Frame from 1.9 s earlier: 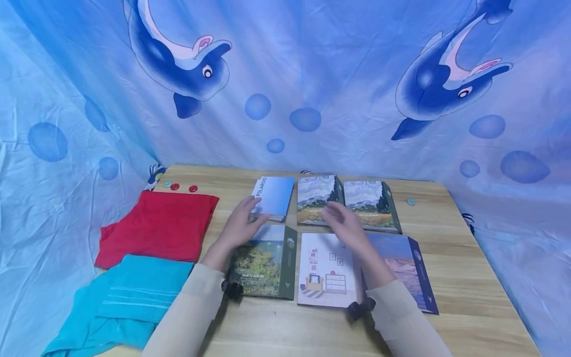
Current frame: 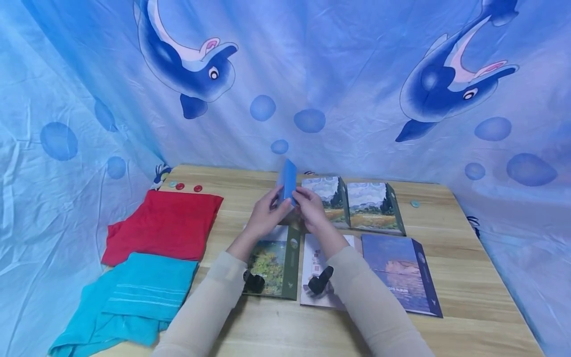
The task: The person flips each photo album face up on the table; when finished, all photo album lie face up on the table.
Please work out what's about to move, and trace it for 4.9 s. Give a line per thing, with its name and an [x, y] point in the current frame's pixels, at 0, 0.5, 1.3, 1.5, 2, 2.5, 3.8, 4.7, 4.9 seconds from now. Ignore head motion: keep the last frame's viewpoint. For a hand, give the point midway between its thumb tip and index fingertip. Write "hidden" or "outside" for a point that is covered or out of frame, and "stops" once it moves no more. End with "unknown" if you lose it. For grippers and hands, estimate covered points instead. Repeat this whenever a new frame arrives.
small blue Polaroid photo album: [287, 184] [278, 188] [272, 197] stops
wheat field and cypress photo album: [325, 202] [325, 202] [325, 202] [325, 202] [325, 202] [325, 202] [323, 201] [331, 193] [331, 192]
left hand: [281, 192] [264, 188] [252, 198] [252, 198] [279, 192] [295, 197] [312, 201] [319, 192] [321, 190]
right hand: [288, 190] [278, 191] [270, 211] [272, 209] [305, 191] [334, 189] stops

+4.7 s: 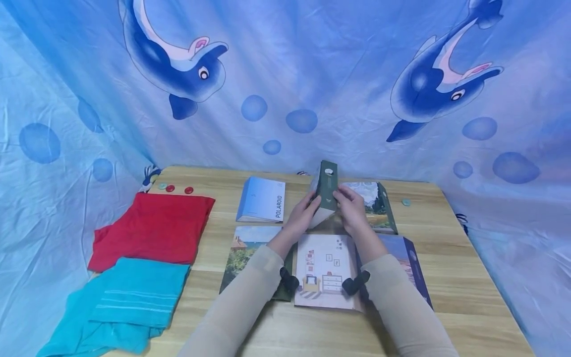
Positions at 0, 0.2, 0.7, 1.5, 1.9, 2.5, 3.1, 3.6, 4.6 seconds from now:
wheat field and cypress photo album: [324, 193] [324, 192] [310, 193] [315, 200] stops
wheat field and cypress photo album: [367, 207] [367, 207] [367, 207] [367, 207] [367, 207] [367, 207] [366, 206] [369, 204] [370, 195]
left hand: [312, 192] [314, 190] [302, 185] [298, 195] [305, 191] [337, 202] [355, 210] [358, 211] [364, 196]
right hand: [331, 187] [330, 188] [316, 196] [325, 200] [338, 195] [373, 192] [385, 203] [394, 202] [376, 190]

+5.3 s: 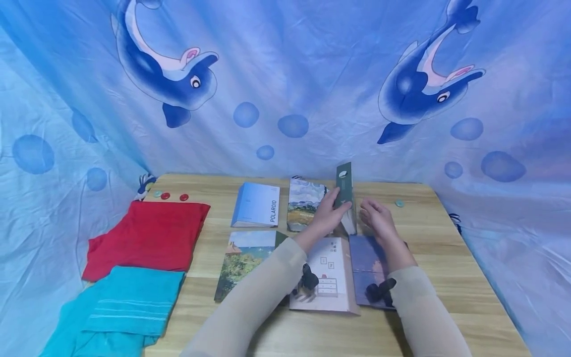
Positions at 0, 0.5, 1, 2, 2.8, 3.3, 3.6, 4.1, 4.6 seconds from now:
wheat field and cypress photo album: [346, 196] [361, 203] [362, 208] stops
green garden painting photo album: [252, 267] [252, 267] [252, 267] [252, 267] [252, 267] [255, 267] [255, 267] [257, 262] [269, 257]
left hand: [341, 193] [345, 201] [344, 205] [303, 214] [257, 258] [252, 287] [253, 285] [243, 281] [255, 275]
right hand: [361, 201] [371, 205] [373, 205] [329, 220] [290, 245] [267, 256] [266, 257] [271, 252] [280, 245]

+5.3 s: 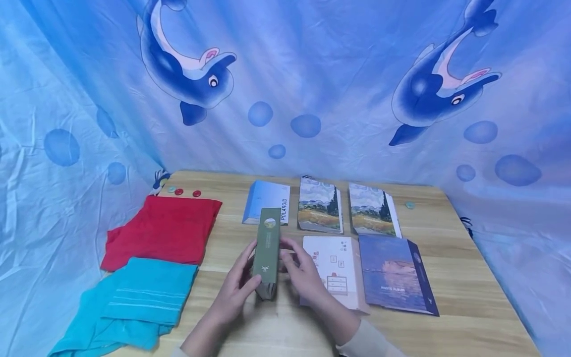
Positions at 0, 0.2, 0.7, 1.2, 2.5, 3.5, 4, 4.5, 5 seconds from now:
green garden painting photo album: [268, 253] [259, 252] [257, 253] stops
pale pink photo album with room drawing: [332, 273] [332, 273] [332, 273] [332, 273] [332, 273] [320, 267] [331, 262] [338, 258] [311, 257]
left hand: [252, 257] [250, 253] [231, 248] [231, 246] [319, 269] [317, 280] [322, 276] [326, 272] [308, 255]
right hand: [273, 246] [266, 252] [267, 255] [275, 250] [341, 241] [343, 251] [344, 248] [342, 244] [323, 254]

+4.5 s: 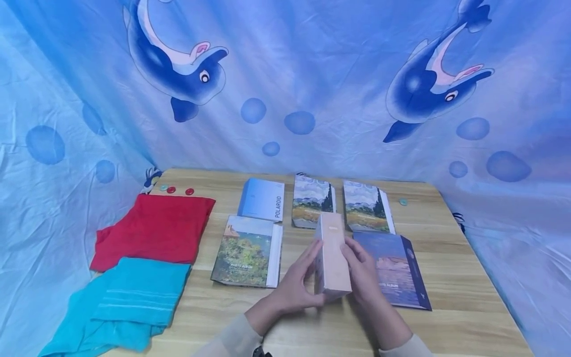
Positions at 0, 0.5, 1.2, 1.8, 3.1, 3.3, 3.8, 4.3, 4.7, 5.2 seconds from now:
pale pink photo album with room drawing: [332, 256] [305, 255] [317, 260] stops
purple seaside cliff photo album: [391, 270] [391, 270] [391, 270] [391, 270] [385, 270] [386, 270] [394, 267] [397, 259] [383, 257] [374, 257]
left hand: [320, 270] [302, 253] [296, 251] [321, 247] [380, 288] [384, 289] [387, 286] [387, 281] [382, 269] [365, 253]
right hand: [337, 241] [317, 251] [331, 247] [348, 243] [406, 258] [411, 259] [412, 251] [408, 245] [395, 241] [381, 251]

